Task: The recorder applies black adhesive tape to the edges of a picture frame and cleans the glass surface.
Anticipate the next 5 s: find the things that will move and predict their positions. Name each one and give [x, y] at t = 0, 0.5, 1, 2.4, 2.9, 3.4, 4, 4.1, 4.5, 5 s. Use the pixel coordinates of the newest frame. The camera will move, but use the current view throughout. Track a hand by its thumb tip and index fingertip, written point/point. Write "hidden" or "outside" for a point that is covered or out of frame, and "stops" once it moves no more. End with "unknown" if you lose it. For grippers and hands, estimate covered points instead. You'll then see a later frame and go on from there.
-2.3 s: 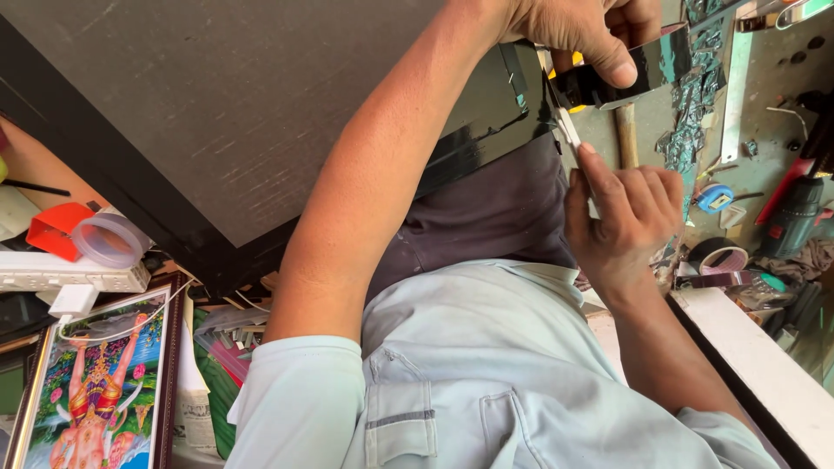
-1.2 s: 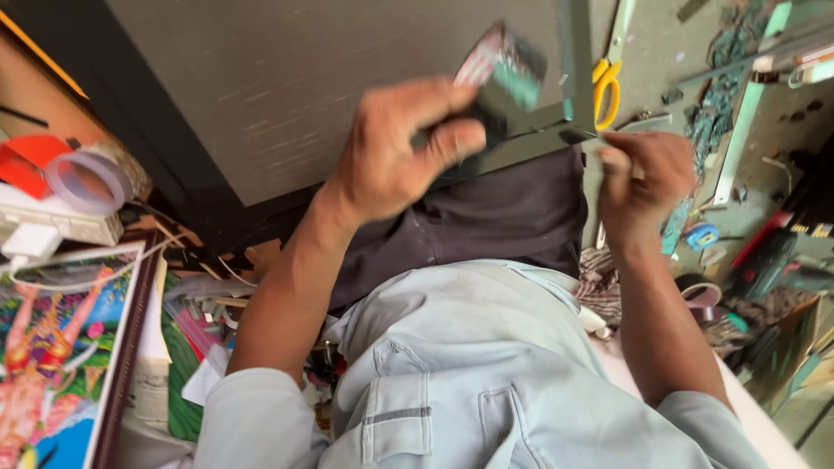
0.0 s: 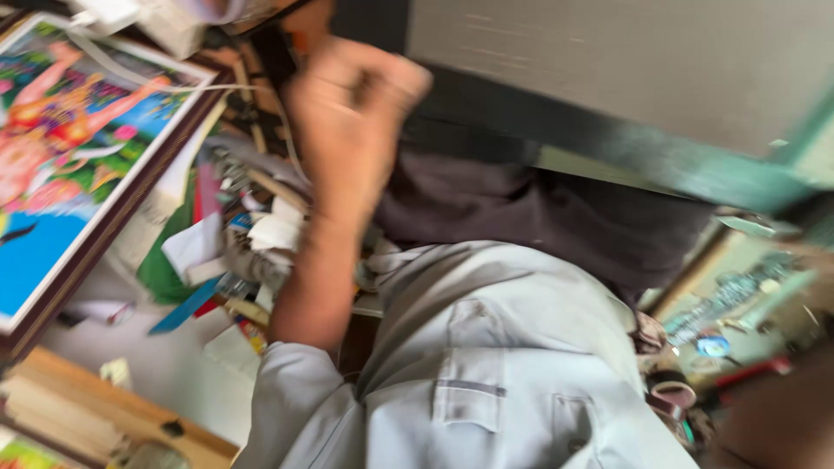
large black picture frame with grey backing: [599, 78] [599, 78] [599, 78] [599, 78] [599, 78] [599, 78] [599, 78] [599, 78] [631, 87] [622, 65]
roll of black adhesive tape: hidden hidden outside [736, 179] hidden hidden hidden hidden hidden hidden
left hand: [417, 67]/[403, 72] [346, 47]/[341, 58] [357, 43]/[350, 51] [341, 80]/[342, 83] [342, 89]/[348, 95] [367, 90]/[374, 79] [370, 112]/[336, 74] [400, 113]/[372, 74] [394, 81]/[397, 70] [377, 76]/[382, 114]

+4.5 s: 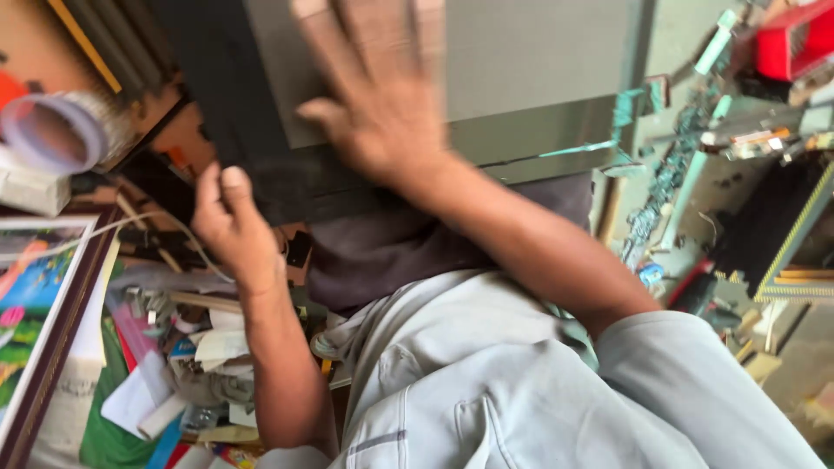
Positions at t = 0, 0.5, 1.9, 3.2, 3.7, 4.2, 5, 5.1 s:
large black picture frame with grey backing: [430, 85] [415, 71] [522, 46] [522, 46] [492, 63] [384, 6] outside outside
roll of black adhesive tape: hidden hidden [657, 105] [734, 117] [423, 49] outside outside outside
white utility knife: hidden hidden [643, 230] [686, 165] hidden hidden hidden hidden
left hand: [232, 170]/[234, 157] [213, 173]/[241, 201] [683, 105]/[661, 84] [726, 124]/[730, 110] outside outside unknown
right hand: [304, 107]/[314, 6] [648, 13]/outside [628, 245]/[640, 245] [679, 198]/[700, 175] [638, 157]/[674, 118] [642, 54]/[623, 92] [493, 96]/[477, 74] [448, 153]/[439, 146]

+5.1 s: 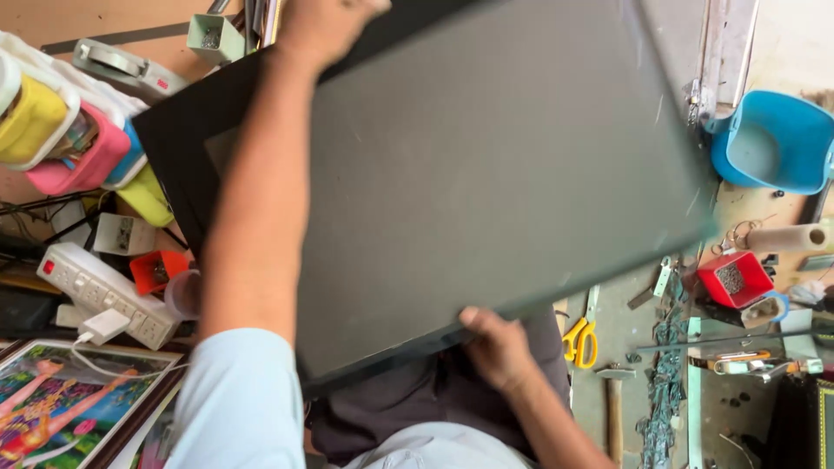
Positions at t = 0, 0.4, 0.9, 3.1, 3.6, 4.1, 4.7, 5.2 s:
large black picture frame with grey backing: [437, 176] [445, 204] [448, 189] [426, 243] stops
roll of black adhesive tape: [366, 56] outside [469, 138] hidden hidden [624, 269] [589, 282] [595, 272]
left hand: [384, 3]/outside [458, 46]/[433, 40] [479, 197]/[479, 185] [176, 285]/[166, 297] [184, 282]/[174, 295] [193, 273]/[191, 287] [198, 274]/[199, 291] [190, 291]/[204, 282]
right hand: [471, 315]/[465, 309] [426, 331]/[404, 334] [418, 311]/[402, 313] unknown

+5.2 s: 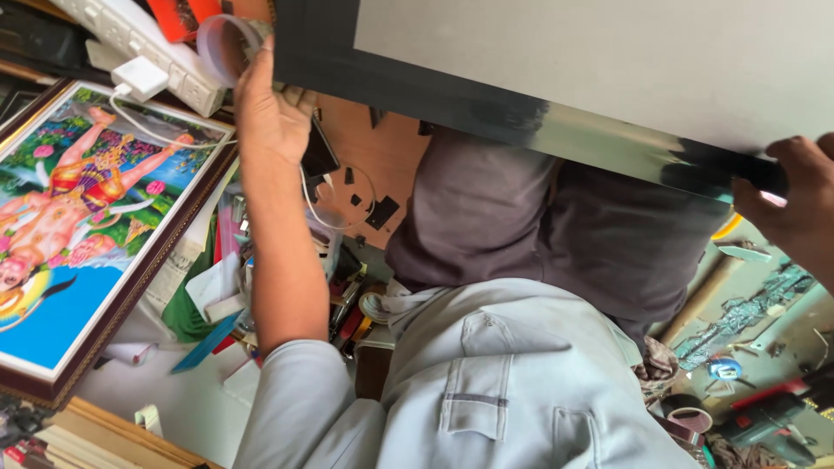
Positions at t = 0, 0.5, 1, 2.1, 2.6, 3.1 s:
large black picture frame with grey backing: [573, 65] [583, 76] [583, 76] [616, 63] outside outside
roll of black adhesive tape: [771, 181] [768, 186] [789, 197] outside outside outside
left hand: [263, 46]/[278, 40] [370, 107]/[282, 31] [648, 238]/[664, 138] [651, 222]/[708, 162] [675, 222]/[696, 149] [662, 223]/[679, 150]
right hand: [738, 186]/[774, 168] [731, 185]/[773, 170] [755, 196]/[792, 181] outside unknown

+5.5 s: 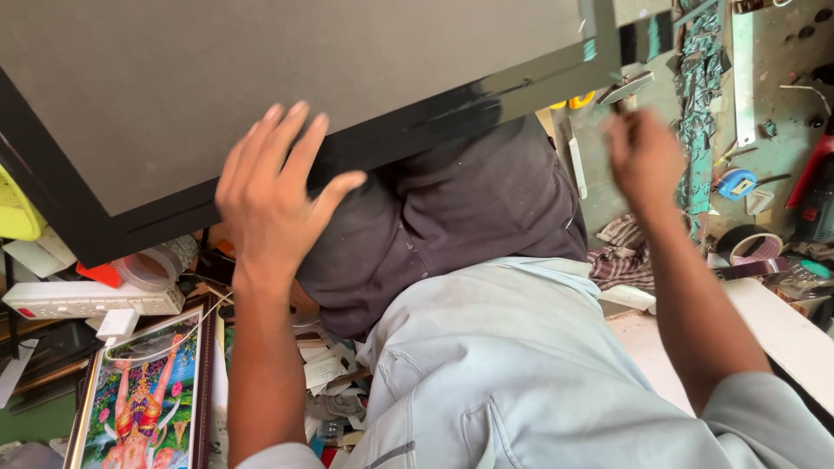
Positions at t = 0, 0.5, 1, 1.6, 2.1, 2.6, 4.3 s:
large black picture frame with grey backing: [274, 78] [274, 78] [274, 78] [274, 78] [274, 78] [273, 90] [330, 3]
roll of black adhesive tape: [645, 39] [623, 70] [634, 91] [642, 88] [634, 87] outside hidden
white utility knife: [576, 160] [668, 145] [700, 129] [640, 102] [610, 121] hidden hidden
left hand: [354, 166]/[321, 116] [656, 61]/[646, 23] [635, 83]/[632, 80] [639, 75]/[638, 71] [630, 81]/[634, 68] [634, 41]/[632, 12] outside/[18, 146]
right hand: [607, 125]/[628, 122] [646, 172]/[646, 173] [647, 171]/[663, 155] [610, 171]/[613, 133] [607, 177]/[606, 142] [522, 175]/[576, 113] unknown

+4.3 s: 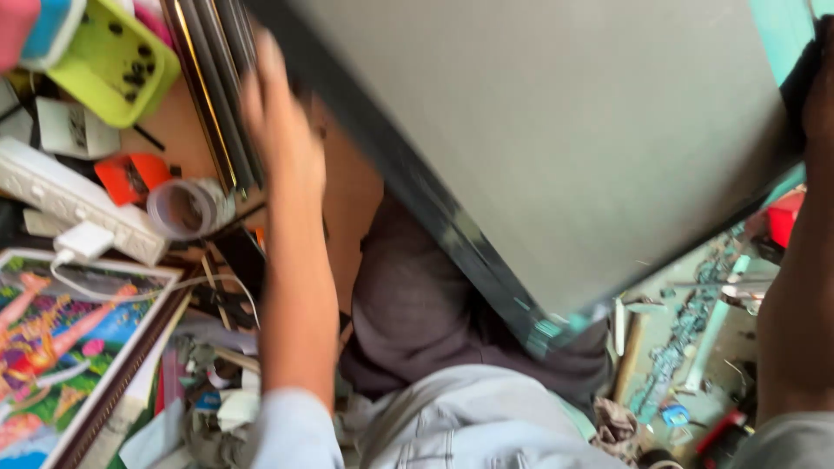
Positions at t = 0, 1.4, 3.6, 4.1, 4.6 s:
large black picture frame with grey backing: [573, 124] [470, 172] stops
roll of black adhesive tape: hidden [624, 222] hidden hidden [724, 214]
left hand: [267, 56]/[291, 75] [294, 162]/[282, 162] [287, 190]/[283, 194] [291, 186]/[285, 193] [290, 182]/[287, 194]

